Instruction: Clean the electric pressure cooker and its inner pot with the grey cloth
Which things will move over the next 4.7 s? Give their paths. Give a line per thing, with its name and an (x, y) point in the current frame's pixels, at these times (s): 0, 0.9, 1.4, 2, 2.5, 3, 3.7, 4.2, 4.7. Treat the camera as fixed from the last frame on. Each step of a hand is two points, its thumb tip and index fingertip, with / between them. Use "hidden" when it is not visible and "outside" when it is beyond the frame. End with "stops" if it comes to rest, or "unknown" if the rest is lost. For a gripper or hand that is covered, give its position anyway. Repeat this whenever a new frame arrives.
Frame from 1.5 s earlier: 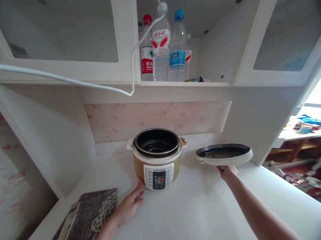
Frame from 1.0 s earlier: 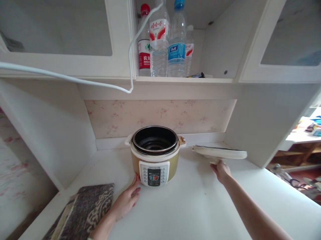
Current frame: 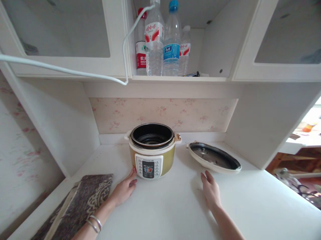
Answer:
gold inner pot with black lining: (152, 136) (152, 136) (163, 133) (163, 129) (139, 118) (107, 144) (106, 161) (106, 168) (108, 168)
grey patterned cloth: (80, 205) (80, 205) (80, 205) (80, 205) (80, 205) (80, 205) (74, 235) (109, 236) (133, 234)
gold and white pressure cooker body: (152, 154) (163, 150) stops
left hand: (136, 184)/(137, 168) (145, 151)/(150, 152) (150, 135)/(147, 132) (148, 123)/(143, 123) (114, 113)/(107, 117) (76, 143)/(65, 148) (79, 159)/(72, 162) (82, 168)/(75, 171) (82, 172)/(76, 178)
right hand: (202, 174)/(203, 170) (194, 175)/(191, 175) (195, 175)/(192, 175) (197, 175)/(195, 174) (195, 175)/(194, 175) (156, 185)/(154, 184) outside outside (133, 236)/(130, 235)

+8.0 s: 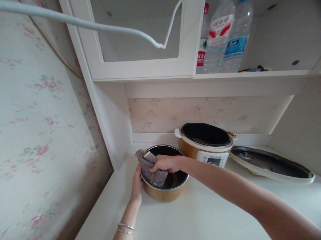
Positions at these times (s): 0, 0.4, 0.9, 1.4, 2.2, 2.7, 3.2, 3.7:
grey patterned cloth: (152, 169) (162, 168) (168, 175) (156, 163) (162, 161) (167, 160) (237, 184) (253, 204)
left hand: (141, 165)/(146, 162) (142, 166)/(147, 162) (142, 166)/(146, 161) (142, 165)/(147, 160) (143, 166)/(146, 161) (142, 166)/(146, 161) (142, 168)/(140, 161) (146, 180)/(150, 171)
right hand: (152, 170)/(150, 168) (166, 168)/(165, 172) (167, 177)/(167, 176) (152, 157)/(150, 157) unknown

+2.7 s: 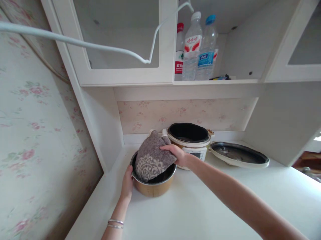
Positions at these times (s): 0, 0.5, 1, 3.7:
gold inner pot with black lining: (153, 176) (152, 170) (155, 170) (155, 164)
grey patterned cloth: (153, 157) (210, 172) (224, 189) hidden
left hand: (132, 166)/(135, 161) (131, 168)/(130, 162) (135, 178)/(139, 169) (155, 181)/(158, 172)
right hand: (160, 149)/(157, 152) (222, 175)/(216, 168) (232, 192)/(228, 184) unknown

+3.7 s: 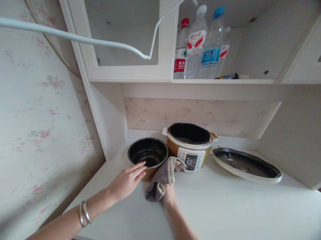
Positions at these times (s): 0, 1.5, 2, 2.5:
gold inner pot with black lining: (148, 158) (146, 165) stops
left hand: (143, 173)/(148, 166) (129, 172)/(134, 164) (128, 167)/(131, 165) (125, 168)/(130, 162)

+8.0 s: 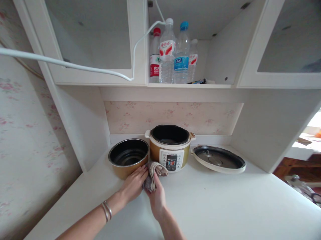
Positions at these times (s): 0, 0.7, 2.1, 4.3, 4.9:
grey patterned cloth: (153, 175) (132, 149) (173, 131) (168, 138) hidden
left hand: (140, 181)/(151, 171) (131, 142)/(131, 143) (167, 136)/(168, 137) (170, 142)/(174, 141) unknown
right hand: (156, 173)/(151, 167) (141, 183)/(135, 183) unknown

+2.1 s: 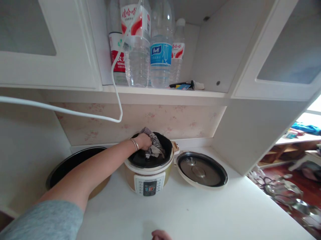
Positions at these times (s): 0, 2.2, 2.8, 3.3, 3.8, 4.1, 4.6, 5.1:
grey patterned cloth: (153, 143) (145, 156) hidden hidden (151, 144) (142, 149) (197, 201) outside
left hand: (146, 149)/(148, 150) (149, 160)/(153, 157) unknown

